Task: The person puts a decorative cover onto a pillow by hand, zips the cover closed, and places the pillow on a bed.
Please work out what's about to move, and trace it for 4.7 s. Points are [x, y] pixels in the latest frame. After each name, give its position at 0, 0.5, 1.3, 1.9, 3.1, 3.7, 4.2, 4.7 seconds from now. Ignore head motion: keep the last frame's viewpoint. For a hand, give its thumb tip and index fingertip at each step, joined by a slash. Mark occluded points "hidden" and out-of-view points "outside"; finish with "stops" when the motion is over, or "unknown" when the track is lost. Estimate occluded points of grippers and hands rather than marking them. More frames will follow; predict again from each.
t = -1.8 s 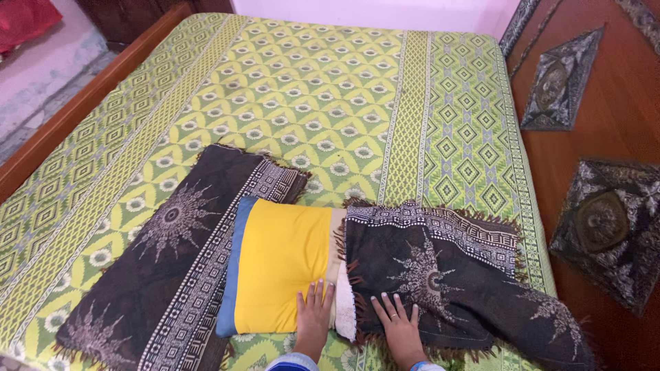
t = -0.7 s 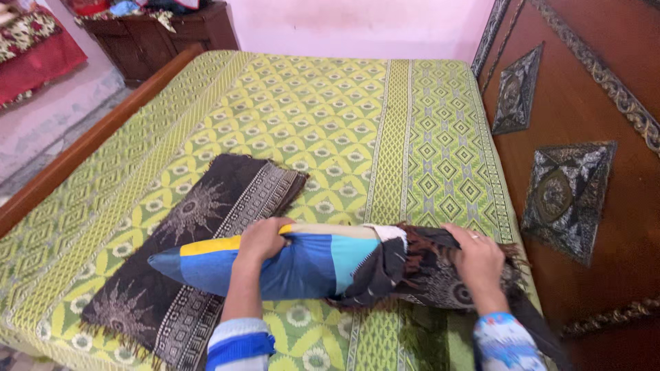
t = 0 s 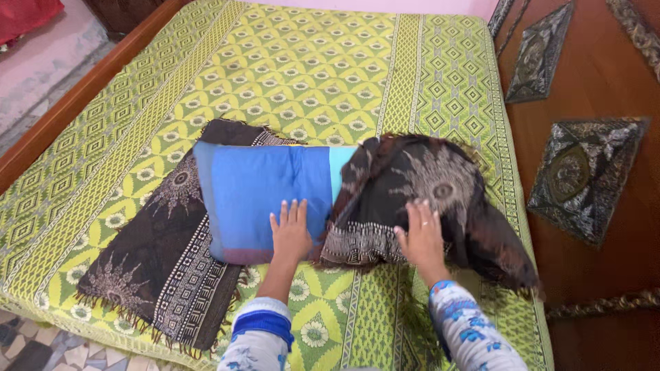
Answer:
blue and yellow patchwork pillow: [309, 198] [301, 195] [290, 189] [267, 218] [232, 242] stops
dark brown fringed pillow cover: [423, 206] [415, 185] [418, 198] [478, 230] [433, 241] [392, 217] [396, 196] [431, 240]
left hand: [303, 228]/[302, 199] [306, 246]/[314, 219] [282, 194]/[293, 180] [186, 204]/[202, 178] [428, 272]/[415, 234] [314, 162]/[327, 147] [257, 164]/[259, 167] [357, 249]/[360, 241]
right hand: [396, 227]/[410, 203] [379, 239]/[369, 212] [415, 203]/[393, 186] [527, 208]/[522, 193] [439, 240]/[431, 228] [480, 262]/[483, 247] [493, 217]/[555, 196] [397, 258]/[393, 242]

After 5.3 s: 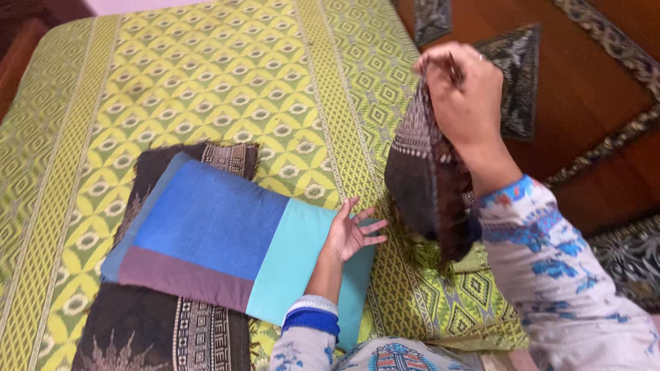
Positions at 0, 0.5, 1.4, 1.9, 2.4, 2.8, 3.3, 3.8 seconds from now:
dark brown fringed pillow cover: [433, 175] [388, 140] [416, 150] [368, 164] [366, 150] [355, 107] [349, 141] [366, 48]
left hand: [345, 201]/[354, 201] [356, 228]/[355, 200] [403, 213]/[400, 205] [213, 96]/[199, 79] [173, 41]/[162, 18] outside outside [153, 2]/[156, 18]
right hand: [434, 60]/[424, 62] outside outside [530, 62]/[538, 42] outside outside outside [601, 10]/[618, 3]

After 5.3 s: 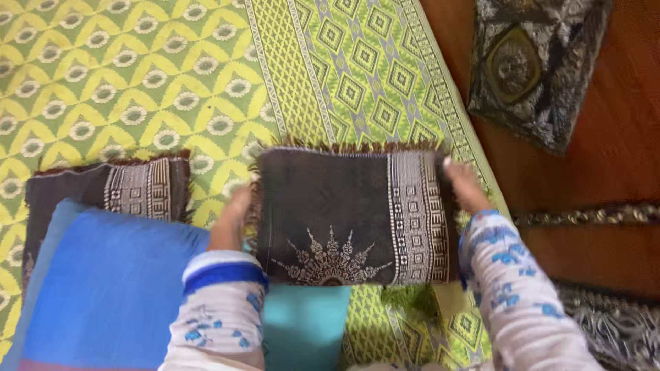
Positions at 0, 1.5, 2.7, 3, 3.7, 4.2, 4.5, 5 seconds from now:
dark brown fringed pillow cover: [356, 216] [360, 221] [362, 291] [368, 274] [415, 271] [418, 263] [424, 267] [414, 294]
left hand: [254, 178]/[261, 188] [264, 253]/[263, 251] [275, 325]/[278, 316] [300, 299]/[299, 296] [435, 361]/[412, 297] [408, 361]/[422, 346] [397, 339]/[378, 313] [382, 362]/[374, 344]
right hand: [449, 162]/[452, 164] [457, 258]/[454, 268] outside/[355, 345] [352, 368]/[360, 327] [461, 320]/[452, 320] [463, 327]/[466, 316] [472, 327]/[489, 312] [464, 364]/[484, 321]

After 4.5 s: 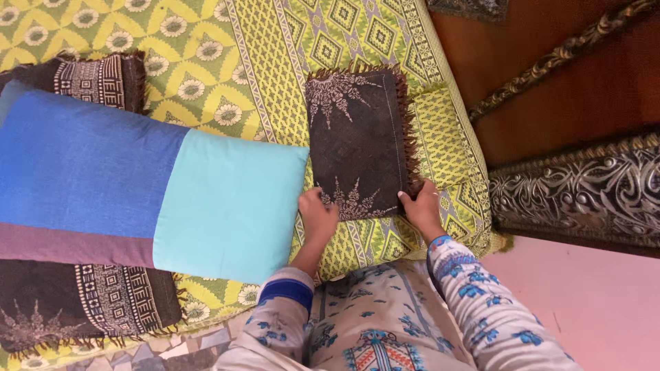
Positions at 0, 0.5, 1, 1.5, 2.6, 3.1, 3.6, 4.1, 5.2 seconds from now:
dark brown fringed pillow cover: [359, 144] [355, 177] [360, 177] [360, 177] [358, 174] [358, 170] [359, 175] [359, 172] [212, 214]
left hand: [334, 206]/[319, 188] [326, 232]/[321, 222] [306, 222]/[333, 200] [315, 219]/[341, 202] [318, 176]/[302, 176] [349, 182]/[344, 158] [348, 170]/[324, 144] [346, 169]/[316, 148] [101, 246]/[115, 228]
right hand: [401, 195]/[419, 184] [398, 231]/[419, 198] [414, 195]/[391, 176] [409, 191]/[383, 175] [395, 159]/[402, 173] [354, 196]/[358, 168] [350, 169]/[376, 135] [353, 163]/[376, 131] [209, 185]/[231, 168]

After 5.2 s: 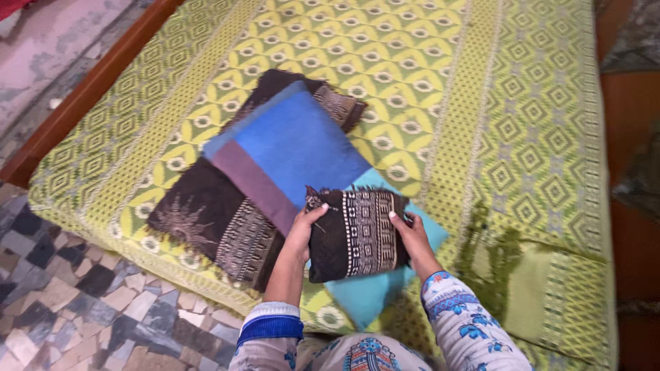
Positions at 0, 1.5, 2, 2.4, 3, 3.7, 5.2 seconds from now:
blue and yellow patchwork pillow: [320, 177] [320, 177] [317, 189] [332, 188] [314, 204] [382, 202] [357, 188]
dark brown fringed pillow cover: [357, 233] [154, 166] stops
green fringed pillow cover: [536, 289] [536, 289] [536, 289] [536, 289] [536, 289] [536, 289] [500, 212]
left hand: [324, 206]/[329, 201] [182, 180]/[186, 180] [250, 180]/[251, 180] [264, 176]/[250, 178] [284, 225]/[278, 226] [374, 237]/[377, 242] [400, 198]/[400, 185]
right hand: [393, 214]/[403, 212] [211, 181]/[228, 169] [206, 225]/[212, 197] [163, 290]/[148, 266] [388, 242]/[391, 229] [485, 238]/[483, 235] [439, 191]/[440, 199]

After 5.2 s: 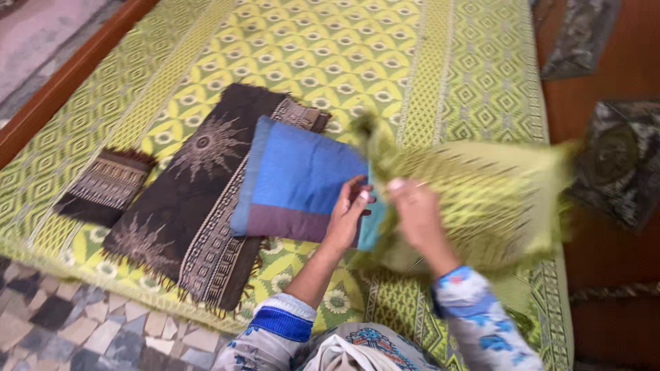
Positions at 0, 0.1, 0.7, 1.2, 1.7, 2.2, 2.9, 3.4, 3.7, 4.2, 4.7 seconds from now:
blue and yellow patchwork pillow: [325, 185] [325, 185] [325, 185] [325, 185] [325, 185] [325, 185] [325, 185] [325, 185] [325, 185] [359, 184] [354, 184]
green fringed pillow cover: [464, 206] [418, 231] [416, 241] [406, 206] [428, 174] [401, 257] [370, 232] [315, 175] [166, 69] [161, 170] [153, 158]
left hand: [364, 195]/[365, 182] [344, 193]/[349, 187] [329, 198]/[338, 197] [329, 164]/[311, 152] [282, 149]/[287, 145] [368, 171]/[370, 170] [332, 165]/[329, 158] [248, 116]/[257, 115] outside [235, 131]/[240, 119] [216, 112]/[208, 106]
right hand: [401, 185]/[403, 193] [362, 200]/[367, 211] [359, 218]/[357, 216] [458, 115]/[462, 111] [559, 50]/[569, 40] [344, 213]/[368, 198] [443, 153]/[424, 140] [337, 80]/[326, 63] outside [307, 197]/[307, 205] [304, 192]/[304, 201]

